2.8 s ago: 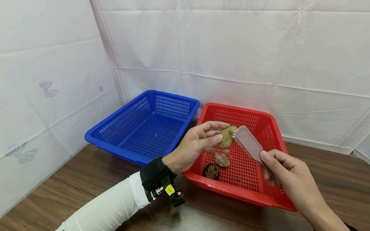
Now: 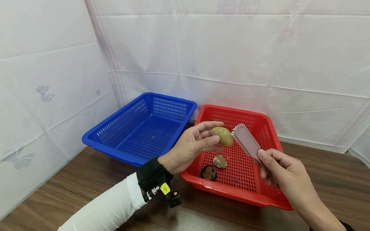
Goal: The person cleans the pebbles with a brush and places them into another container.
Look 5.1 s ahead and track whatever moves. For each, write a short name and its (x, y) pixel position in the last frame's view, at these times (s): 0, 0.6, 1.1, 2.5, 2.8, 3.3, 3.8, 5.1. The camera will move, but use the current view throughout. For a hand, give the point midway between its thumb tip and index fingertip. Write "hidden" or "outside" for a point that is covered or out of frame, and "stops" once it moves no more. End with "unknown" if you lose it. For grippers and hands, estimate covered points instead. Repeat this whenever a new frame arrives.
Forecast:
pink scrub brush: hidden (256, 150) (254, 153) (256, 150) (247, 158) (251, 155) (258, 148) (251, 155)

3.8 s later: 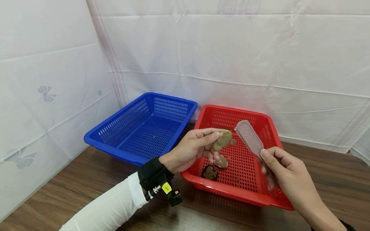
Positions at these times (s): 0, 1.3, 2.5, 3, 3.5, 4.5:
pink scrub brush: (258, 148) (251, 154) (252, 153) (253, 152) (248, 156) (253, 151)

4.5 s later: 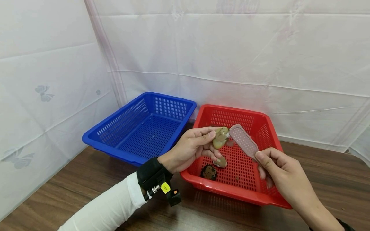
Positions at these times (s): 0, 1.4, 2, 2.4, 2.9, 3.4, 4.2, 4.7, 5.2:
yellow-green pebble: (220, 137) (221, 137) (221, 136) (223, 137) (224, 140) (223, 141) (225, 141) (225, 142) (225, 144)

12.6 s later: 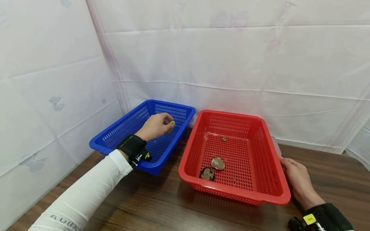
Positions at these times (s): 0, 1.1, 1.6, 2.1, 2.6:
left hand: (169, 124) (171, 133) (169, 140) (172, 139) (167, 140)

